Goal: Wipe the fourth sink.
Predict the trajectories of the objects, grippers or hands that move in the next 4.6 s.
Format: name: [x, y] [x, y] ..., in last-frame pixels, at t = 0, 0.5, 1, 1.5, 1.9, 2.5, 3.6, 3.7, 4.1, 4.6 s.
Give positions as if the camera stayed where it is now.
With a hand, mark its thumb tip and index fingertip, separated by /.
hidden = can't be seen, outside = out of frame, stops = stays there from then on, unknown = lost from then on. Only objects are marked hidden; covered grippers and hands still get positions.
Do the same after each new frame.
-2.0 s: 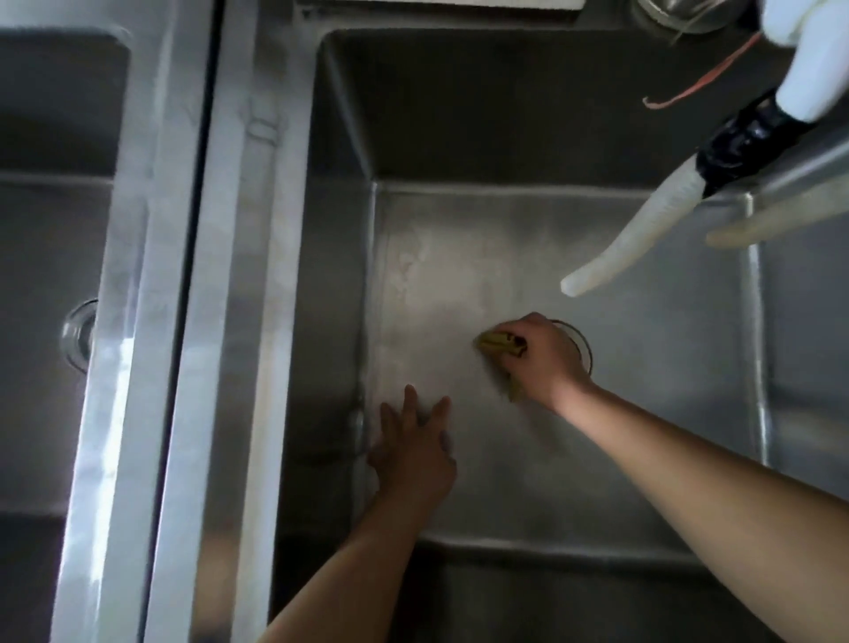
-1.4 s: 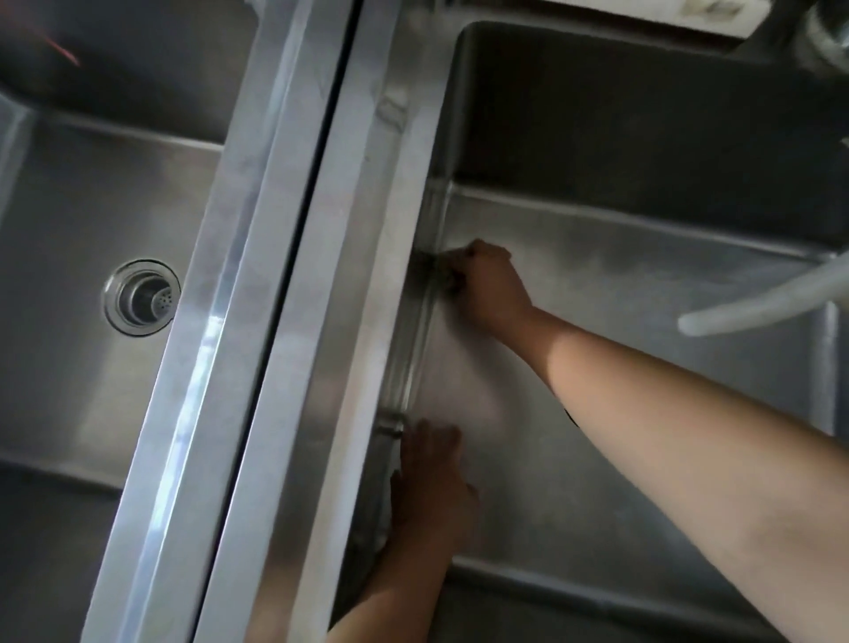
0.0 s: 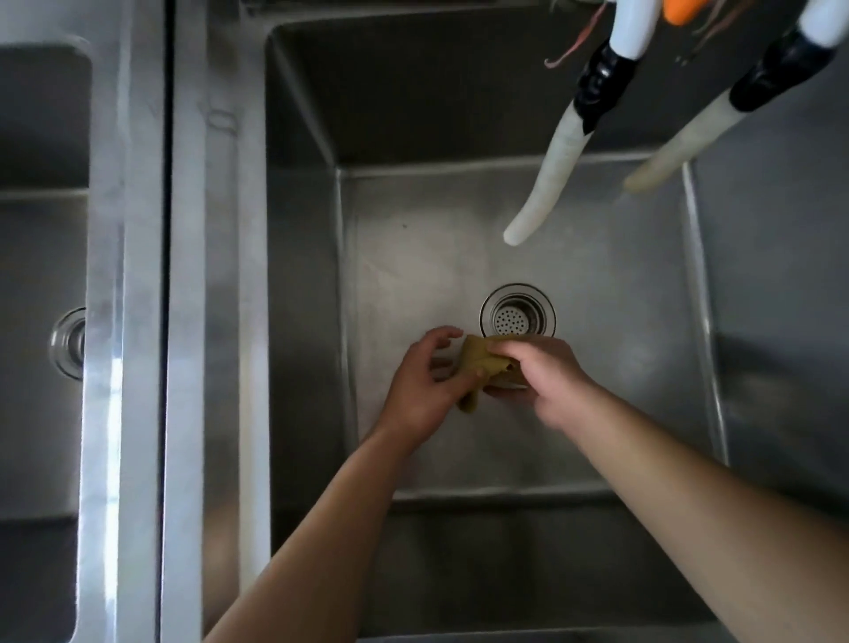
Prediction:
worn olive-yellow cleaning cloth: [486, 367] [432, 310] [389, 190] [531, 307] [466, 211] [626, 306] [664, 351] [634, 356] [527, 316] [645, 200]
left hand: [481, 369]/[462, 331] [439, 325]/[432, 301] [374, 195]/[374, 177] [507, 309]/[528, 285] [458, 218]/[455, 200] [608, 309]/[631, 294] [453, 385]/[419, 335] [448, 394]/[415, 340] [454, 402]/[410, 355] [479, 347]/[410, 304]
right hand: [483, 348]/[485, 344] [512, 309]/[506, 311] [582, 431]/[627, 350] [586, 427]/[630, 344] [592, 418]/[634, 343] [585, 419]/[637, 342] [665, 362]/[666, 357] [638, 366]/[640, 362] [535, 305]/[538, 303] [653, 207]/[646, 200]

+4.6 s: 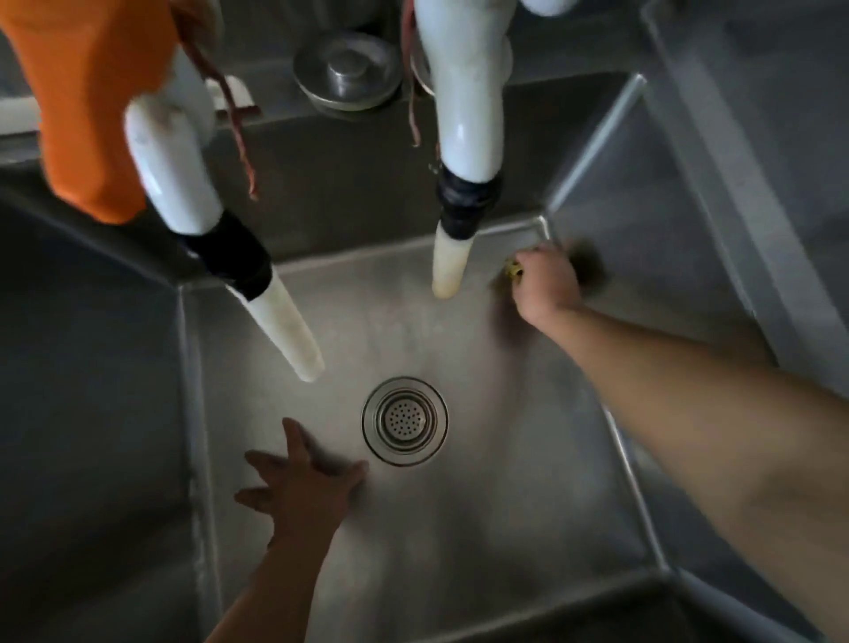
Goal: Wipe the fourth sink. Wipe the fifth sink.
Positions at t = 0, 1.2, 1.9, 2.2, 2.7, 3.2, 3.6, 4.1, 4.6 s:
worn olive-yellow cleaning cloth: [513, 270] [513, 585] outside outside outside [396, 459] [404, 428] [402, 418] [403, 418]
left hand: [366, 460]/[281, 422] [314, 573]/[316, 517] outside outside outside [401, 486]/[388, 414] [420, 462]/[416, 406] [386, 425]/[400, 420] [375, 428]/[401, 409]
right hand: [521, 277]/[515, 270] [515, 578]/[514, 581] outside outside outside/[388, 627] [395, 479]/[399, 442] [421, 447]/[396, 422] [419, 418]/[417, 421] [429, 422]/[409, 416]

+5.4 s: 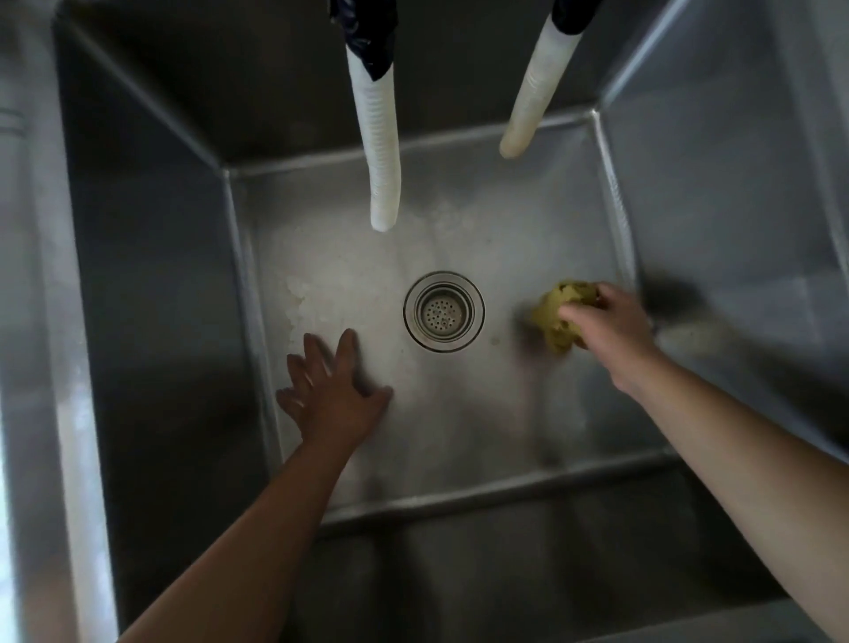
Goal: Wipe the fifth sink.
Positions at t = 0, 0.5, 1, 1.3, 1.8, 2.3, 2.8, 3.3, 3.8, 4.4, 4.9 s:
worn olive-yellow cleaning cloth: [564, 313] [468, 321] [486, 215] [432, 302] [393, 341] [447, 243] [422, 223] [388, 324] [381, 301] [334, 176] [283, 222]
left hand: [391, 387]/[345, 329] [392, 399]/[344, 336] [391, 395]/[346, 333] [392, 396]/[346, 334] [393, 395]/[346, 334] [393, 394]/[344, 334] [370, 402]/[343, 342] [315, 371]/[298, 317] [147, 323]/[97, 230] [124, 329]/[112, 262] [114, 322]/[114, 266]
right hand: [555, 314]/[561, 307] [463, 306]/[475, 304] [488, 217]/[479, 208] [433, 308]/[419, 286] [409, 349]/[386, 339] [465, 255]/[441, 234] [432, 223]/[420, 224] [388, 326]/[377, 297] [396, 280]/[371, 290] [306, 205]/[320, 181] [268, 267]/[259, 222]

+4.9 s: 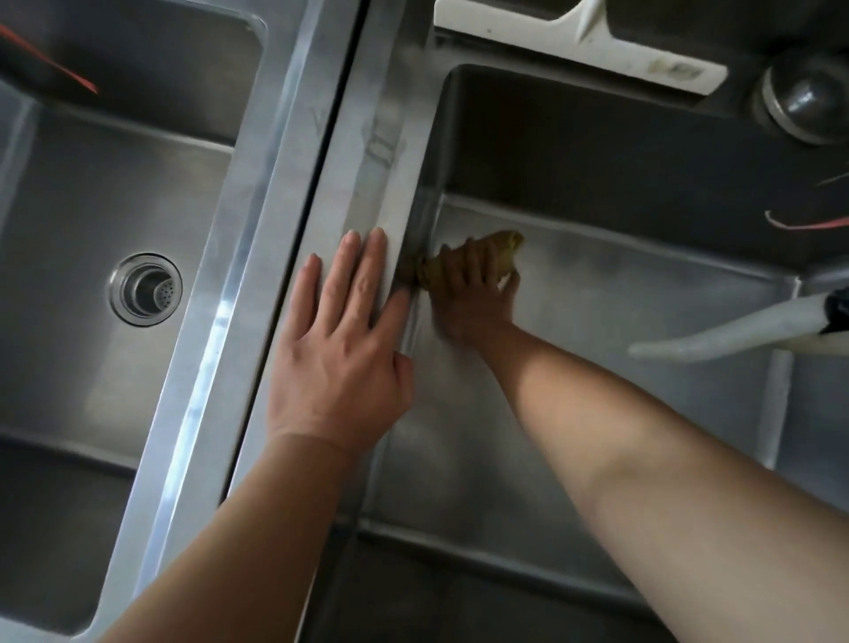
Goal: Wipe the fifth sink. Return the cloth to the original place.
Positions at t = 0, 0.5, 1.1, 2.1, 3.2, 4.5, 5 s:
worn olive-yellow cleaning cloth: [471, 260] [568, 341] [445, 330] [458, 347] [601, 453] hidden hidden
right hand: [440, 293]/[449, 250] [568, 355]/[562, 324] [444, 375]/[430, 360] [451, 368]/[455, 366] [623, 469]/[615, 435] unknown

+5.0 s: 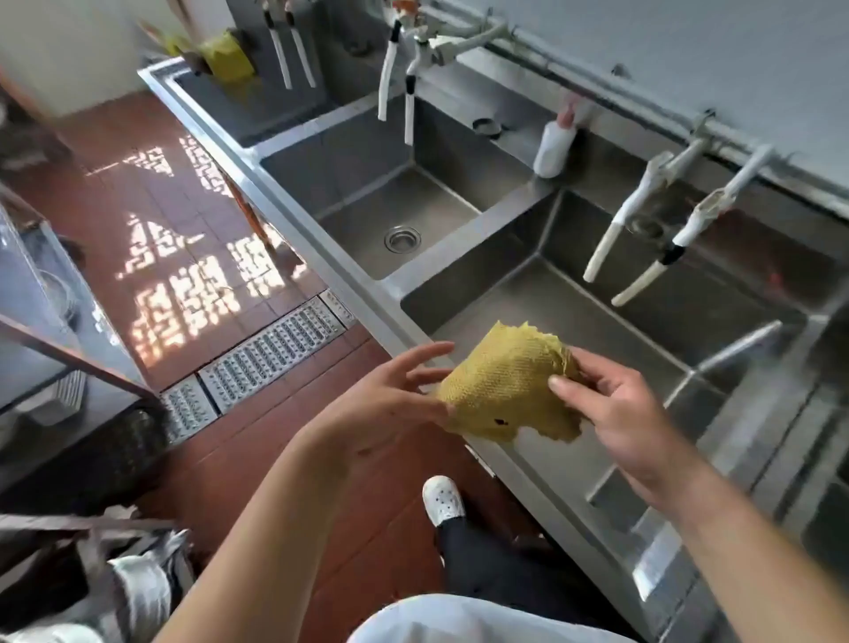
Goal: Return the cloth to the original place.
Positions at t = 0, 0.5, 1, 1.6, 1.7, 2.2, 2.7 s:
worn olive-yellow cleaning cloth: [512, 382] [335, 252] [137, 134] [89, 45] [90, 30] [145, 12] [194, 24]
left hand: [452, 412]/[459, 351] [310, 260]/[312, 229] [112, 143]/[111, 112] [70, 56]/[69, 38] [67, 42]/[70, 26] [127, 18]/[130, 7] [170, 18]/[178, 23]
right hand: [545, 373]/[523, 351] [347, 239]/[343, 236] [154, 114]/[143, 107] [112, 37]/[93, 20] [110, 26]/[97, 13] [167, 7]/[159, 2] [207, 18]/[215, 21]

